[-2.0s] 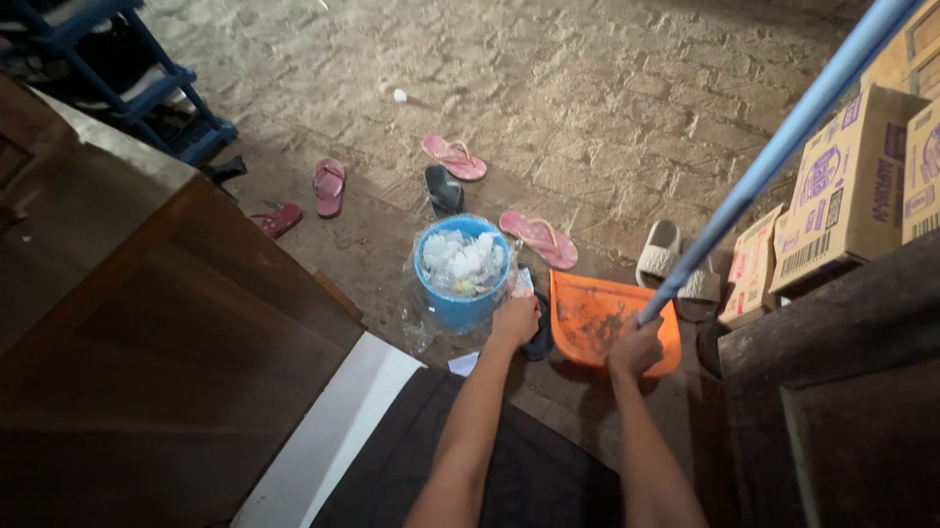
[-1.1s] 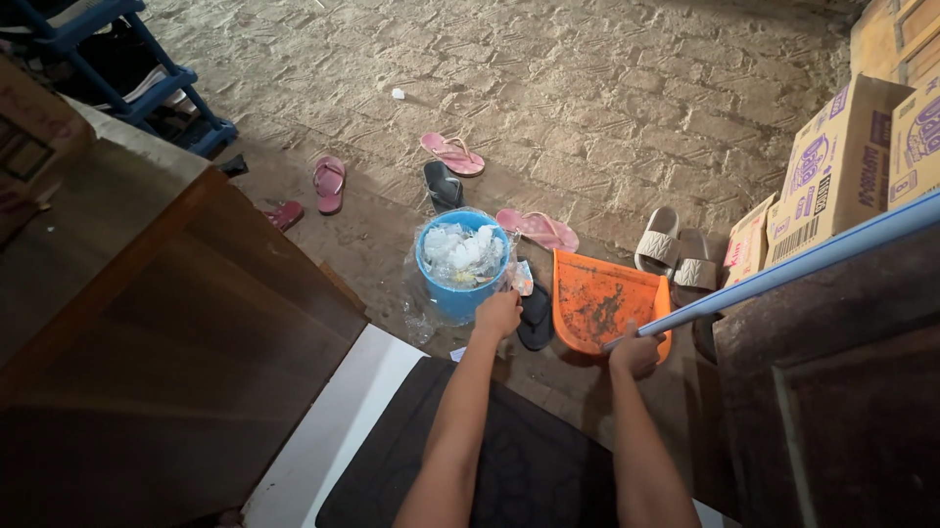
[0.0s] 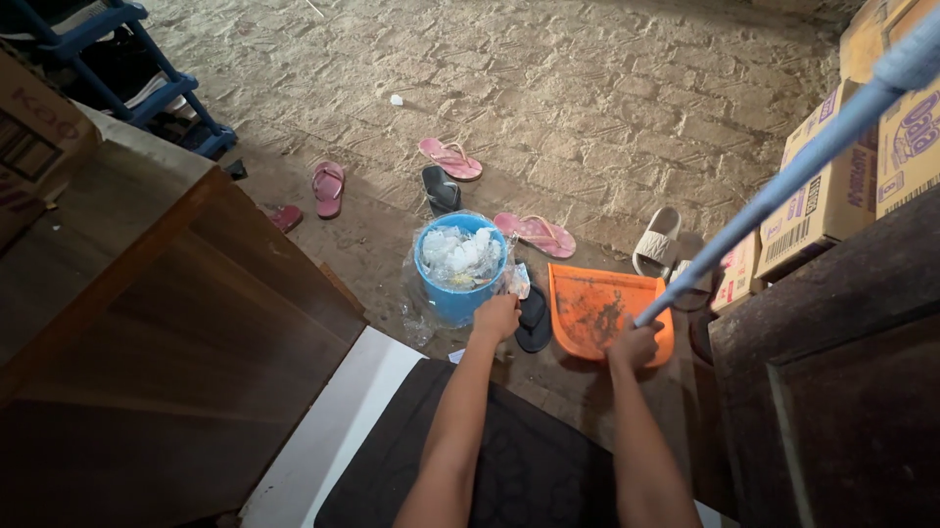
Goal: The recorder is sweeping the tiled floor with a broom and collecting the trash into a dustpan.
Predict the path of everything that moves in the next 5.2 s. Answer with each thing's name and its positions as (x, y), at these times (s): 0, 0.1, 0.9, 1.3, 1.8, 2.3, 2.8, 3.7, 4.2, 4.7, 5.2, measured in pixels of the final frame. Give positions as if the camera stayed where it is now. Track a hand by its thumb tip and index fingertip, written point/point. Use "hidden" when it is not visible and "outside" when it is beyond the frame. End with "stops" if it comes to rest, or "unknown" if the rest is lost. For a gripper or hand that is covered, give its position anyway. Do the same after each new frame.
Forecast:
orange dustpan with long blue handle: (608, 312) (605, 308) (613, 319) (622, 325) stops
small printed wrapper: (519, 282) (519, 282) (519, 282) (519, 282) (519, 282) (533, 223) (470, 255) (470, 255) hidden hidden hidden
white and purple paper scrap: (457, 356) (457, 356) (457, 356) (457, 356) (457, 356) (457, 356) (457, 356) (482, 228) (470, 262) (467, 253) (463, 242)
left hand: (519, 312)/(515, 308) (518, 313)/(515, 309) (505, 319)/(502, 310) (483, 297)/(487, 271) (484, 298)/(484, 281) (491, 309)/(495, 288) (471, 343)/(475, 336) (486, 292)/(478, 297) (464, 297)/(464, 274) (482, 276)/(476, 244) (602, 213)/(611, 203)
right hand: (630, 313)/(650, 325) (622, 307)/(640, 321) (601, 322)/(618, 351) (527, 316)/(526, 298) (522, 316)/(520, 301) (536, 281)/(545, 248) (508, 341)/(512, 335) (502, 255)/(498, 244) (478, 279)/(478, 271) (514, 261)/(501, 241) (596, 252)/(601, 249)

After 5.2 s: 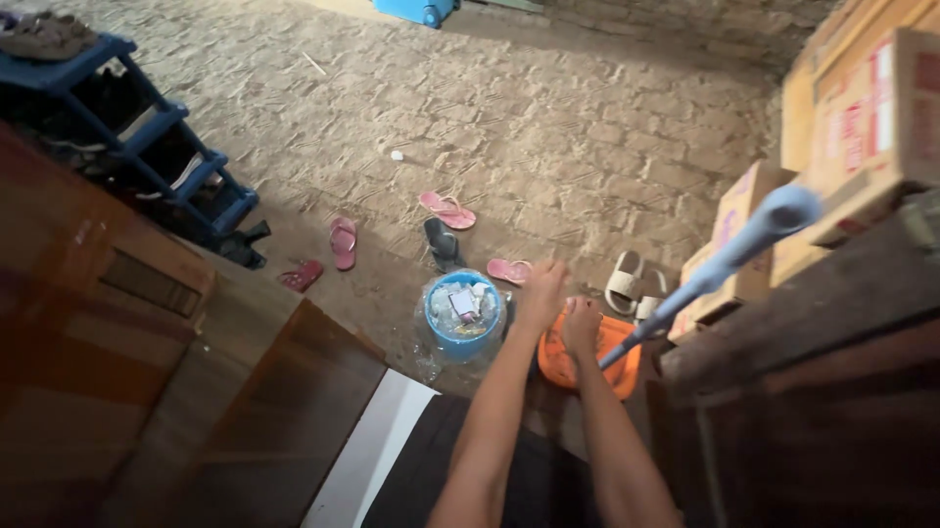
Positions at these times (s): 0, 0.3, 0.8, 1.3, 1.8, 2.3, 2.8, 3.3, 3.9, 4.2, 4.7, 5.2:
orange dustpan with long blue handle: (605, 352) (564, 336) (575, 359) (551, 362) (536, 469) outside outside hidden hidden hidden hidden hidden
left hand: (564, 287)/(570, 280) (688, 313)/(683, 251) (737, 289)/(743, 249) unknown
right hand: (568, 300)/(572, 297) (617, 321)/(640, 308) (655, 327)/(671, 302) (684, 369)/(681, 351) outside unknown

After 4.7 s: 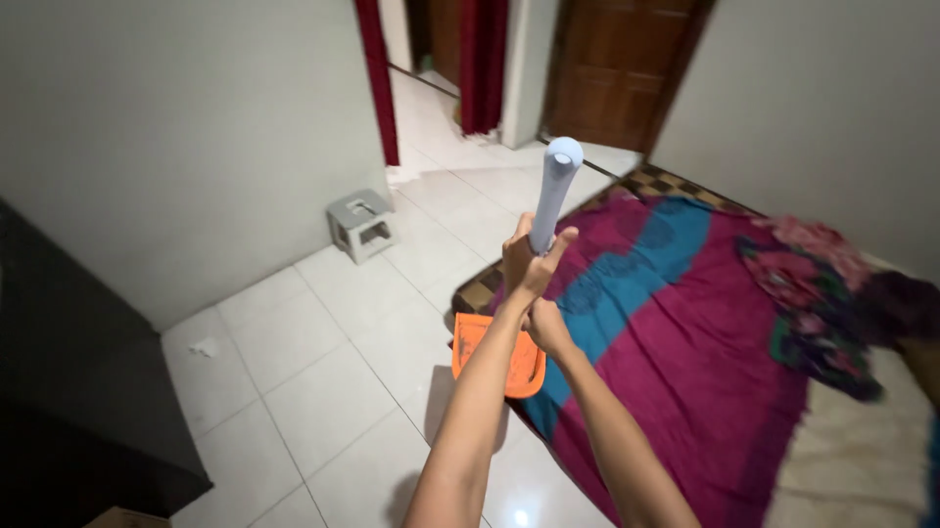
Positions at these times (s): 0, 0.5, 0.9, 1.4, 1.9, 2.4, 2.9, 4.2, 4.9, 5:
orange dustpan with long blue handle: (496, 356) (408, 251) (393, 196) (405, 149) (410, 115) (422, 85) (424, 62) (420, 70) (416, 50) (416, 49)
left hand: (570, 228)/(551, 225) (458, 169)/(456, 180) (433, 114)/(430, 122) (423, 90)/(424, 102) (435, 51)/(432, 61) (450, 34)/(445, 43) (453, 11)/(449, 19) (427, 40)/(427, 41) stops
right hand: (517, 312)/(520, 305) (429, 231)/(433, 228) (416, 182)/(421, 178) (414, 146)/(421, 146) (423, 114)/(432, 116) (435, 86)/(442, 90) (442, 66)/(446, 65) (423, 68)/(427, 73) (423, 35)/(427, 36) (422, 31)/(426, 32)

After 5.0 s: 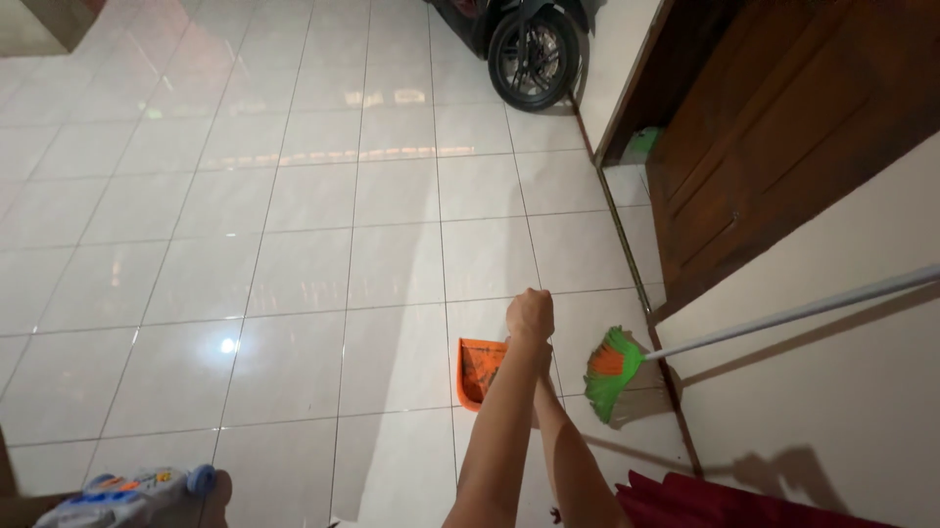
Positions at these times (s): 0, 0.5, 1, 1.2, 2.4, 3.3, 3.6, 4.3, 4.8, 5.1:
orange dustpan with long blue handle: (486, 373) (500, 357) (545, 341) (551, 342) (519, 336) (506, 337) (509, 333) (522, 340) (554, 362) (546, 367)
green and orange broom: (621, 365) (621, 365) (613, 365) (612, 367) (558, 258) (491, 323) (538, 263) (510, 300) (625, 280) (614, 299)
left hand: (537, 314)/(540, 310) (565, 319)/(565, 311) (585, 298)/(589, 293) (586, 296)/(588, 290) (551, 287)/(555, 283) (554, 288)/(557, 282) (556, 290)/(558, 288) (559, 300)/(559, 291) (554, 304)/(558, 299) (557, 311)/(562, 306)
right hand: (537, 330)/(560, 314) (591, 337)/(606, 312) (781, 311)/(796, 298) (800, 312)/(808, 310) (608, 283)/(611, 279) (589, 285)/(594, 283) (652, 239)/(655, 243) (661, 267)/(662, 270) (673, 305)/(679, 303) (666, 341)/(665, 334)

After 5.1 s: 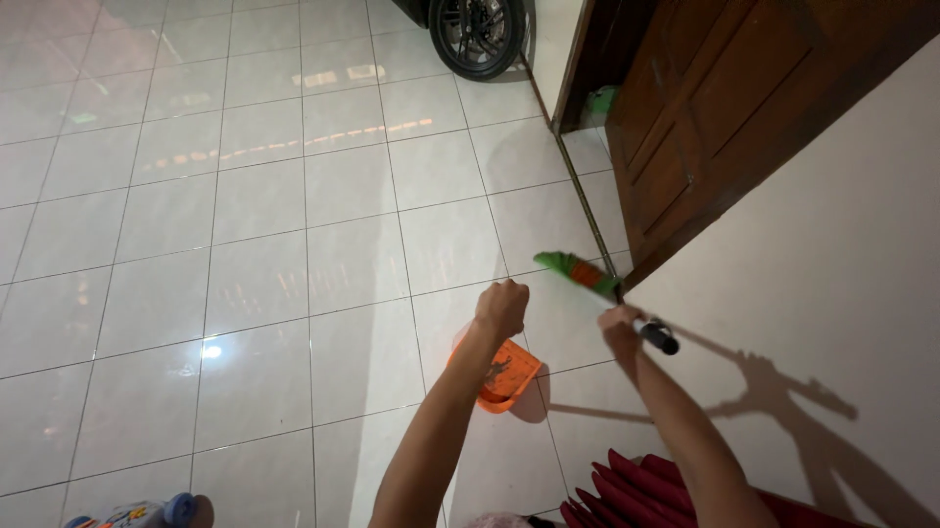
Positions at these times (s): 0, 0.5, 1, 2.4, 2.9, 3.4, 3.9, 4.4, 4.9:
orange dustpan with long blue handle: (502, 375) (487, 366) (479, 369) (422, 394) (413, 410) (404, 423) (350, 455) (327, 464) (297, 473)
green and orange broom: (583, 276) (512, 278) (470, 335) (392, 337) (390, 381) (415, 304) (374, 302) (304, 431) (302, 383)
left hand: (510, 315)/(514, 309) (511, 316)/(515, 312) (517, 318)/(519, 309) (431, 346)/(436, 338) (432, 349)/(434, 342) (399, 373)/(405, 367) (307, 416)/(309, 408) (312, 402)/(313, 395) (312, 409)/(316, 402)
right hand: (629, 325)/(628, 317) (640, 279)/(642, 282) (612, 289)/(615, 284) (507, 257)/(510, 261) (491, 311)/(489, 311) (482, 302)/(486, 301) (415, 322)/(419, 319) (380, 338)/(382, 340) (387, 380)/(393, 377)

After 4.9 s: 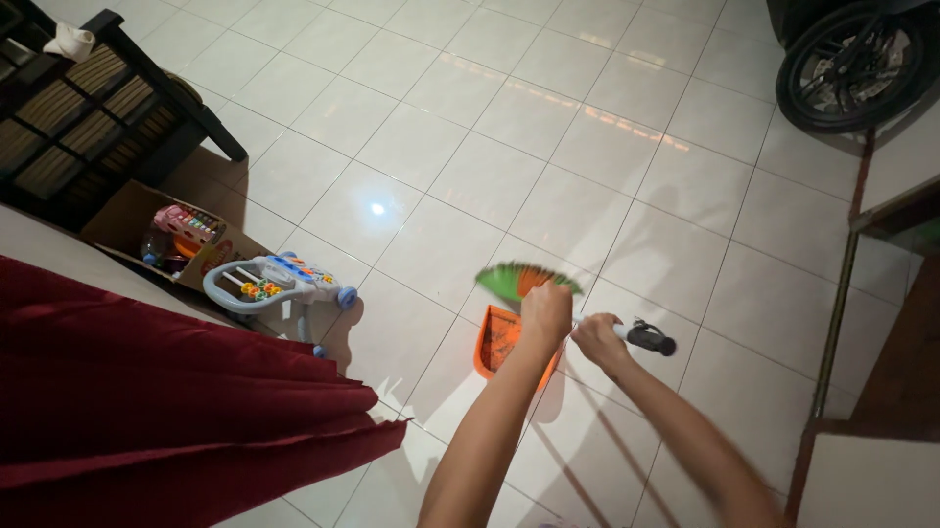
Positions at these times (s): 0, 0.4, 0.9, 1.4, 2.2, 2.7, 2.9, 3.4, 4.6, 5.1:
orange dustpan with long blue handle: (510, 346) (491, 352) (422, 370) (396, 351) (420, 360) (435, 373) (421, 392) (400, 402) (392, 439) (402, 505)
green and orange broom: (524, 283) (524, 277) (487, 260) (390, 255) (412, 287) (440, 266) (449, 274) (392, 278) (343, 429) (455, 346)
left hand: (553, 309)/(559, 307) (550, 307)/(556, 308) (456, 333)/(462, 327) (449, 299)/(453, 292) (434, 304)/(437, 299) (428, 319)/(430, 314) (415, 338)/(417, 332) (419, 330)/(418, 327) (400, 374)/(400, 369) (406, 431)/(405, 420)
right hand: (592, 333)/(597, 334) (665, 302)/(668, 308) (520, 306)/(524, 305) (451, 309)/(460, 309) (492, 316)/(497, 317) (544, 273)/(553, 280) (508, 295)/(512, 296) (431, 315)/(438, 311) (496, 391)/(499, 392) (528, 398)/(527, 383)

